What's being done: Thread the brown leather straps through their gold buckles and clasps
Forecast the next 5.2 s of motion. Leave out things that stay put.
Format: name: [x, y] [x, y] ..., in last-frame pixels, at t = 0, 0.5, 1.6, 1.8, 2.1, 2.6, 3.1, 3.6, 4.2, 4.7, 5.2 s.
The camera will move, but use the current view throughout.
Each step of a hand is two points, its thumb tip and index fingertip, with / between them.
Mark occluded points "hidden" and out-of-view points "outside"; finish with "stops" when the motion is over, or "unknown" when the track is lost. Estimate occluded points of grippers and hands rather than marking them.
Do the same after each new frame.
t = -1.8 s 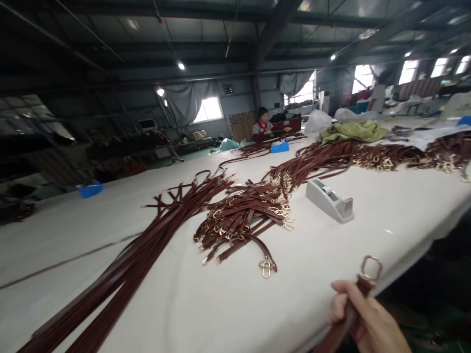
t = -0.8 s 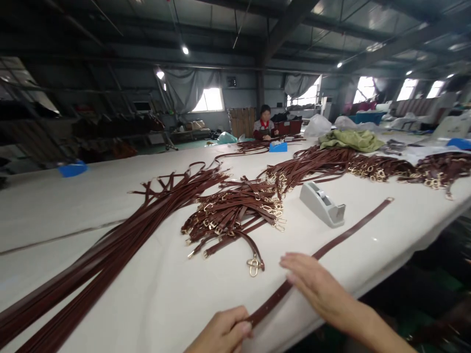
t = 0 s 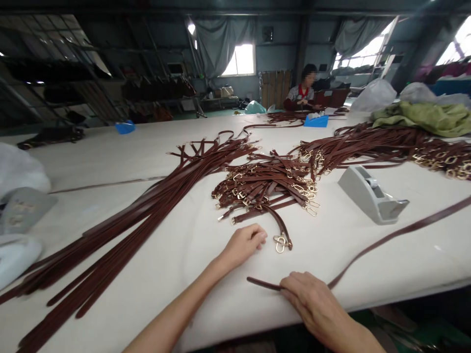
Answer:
long brown leather strap: [361, 255] [343, 272] [335, 269] [338, 268] [367, 281] [392, 291] [429, 320] [404, 301] [384, 307] [370, 265] [372, 263]
short brown strap with gold buckle and clasp: [276, 217] [274, 238] [153, 265] [148, 275] [178, 293] [203, 338] outside outside outside stops
short brown strap with gold buckle and clasp: hidden [279, 239] [192, 233] [193, 230] [227, 255] stops
left hand: [265, 234]/[266, 242] [274, 227]/[274, 220] [211, 238]/[212, 237] [210, 238]/[212, 235] [235, 244]/[239, 219] [259, 268]/[268, 242] [231, 281]/[243, 260] [275, 297]/[280, 265] [295, 283]/[298, 275] [284, 272]/[287, 257] [292, 278]/[287, 259]
right hand: [284, 290]/[285, 301] [288, 285]/[289, 294] [279, 259]/[280, 264] [280, 261]/[280, 272] [289, 271]/[294, 296] [305, 282]/[306, 308] [313, 291]/[321, 312] [297, 283]/[313, 308] [289, 278]/[279, 276] [296, 258]/[301, 277] [295, 257]/[300, 276]

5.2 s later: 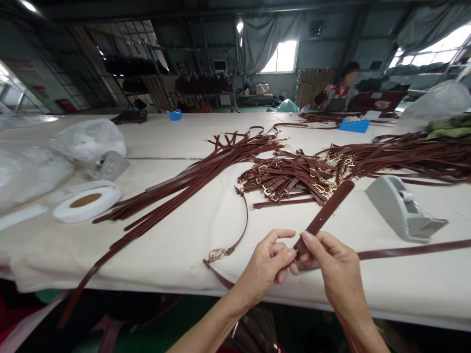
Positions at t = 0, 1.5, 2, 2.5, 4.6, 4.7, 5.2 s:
long brown leather strap: [375, 254] [362, 254] [355, 249] [351, 242] [375, 267] [369, 269] [352, 264]
short brown strap with gold buckle and clasp: [231, 286] hidden hidden [234, 279] [248, 284] [242, 285] [226, 279]
right hand: [303, 234]/[305, 253] [267, 284]/[252, 249] [269, 291]/[253, 272] [262, 314]/[271, 292] [297, 272]/[304, 287] [296, 274]/[309, 292] [279, 271]/[279, 279]

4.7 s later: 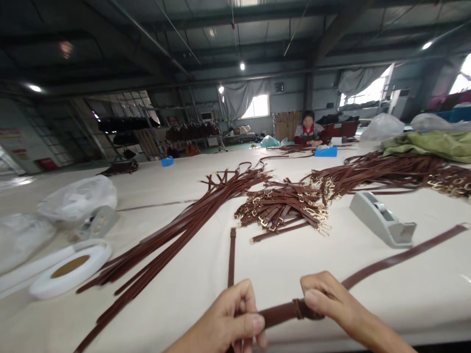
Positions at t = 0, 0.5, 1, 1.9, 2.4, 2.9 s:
long brown leather strap: [361, 276] [349, 276] [337, 275] [339, 282] [357, 273] outside
short brown strap with gold buckle and clasp: [258, 322] [240, 320] [238, 315] [243, 302] [239, 296] [242, 280]
left hand: [267, 321]/[251, 316] [261, 318]/[249, 316] [266, 328]/[263, 311] [270, 304]/[265, 302] [265, 297]/[262, 295] [262, 282]/[256, 285]
right hand: [304, 295]/[322, 316] [290, 300]/[293, 312] [275, 297]/[298, 313] [276, 286]/[292, 306] [304, 303]/[314, 307] unknown

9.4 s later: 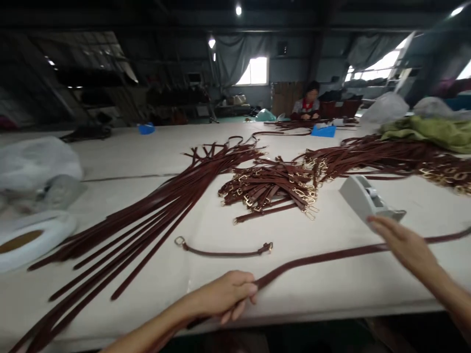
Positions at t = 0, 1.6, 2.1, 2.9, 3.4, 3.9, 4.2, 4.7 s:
short brown strap with gold buckle and clasp: [224, 255] [224, 282] [245, 291] [297, 342] [271, 333] [255, 306] [253, 312] [254, 303]
long brown leather strap: [324, 257] hidden hidden outside outside [400, 309] [359, 320] [345, 321]
left hand: [256, 291]/[249, 307] [265, 230]/[279, 237] [262, 246]/[275, 230] [312, 285]/[331, 273] [281, 270]/[297, 251] [318, 278]/[319, 275] [313, 268]/[324, 263] [319, 269]/[325, 260]

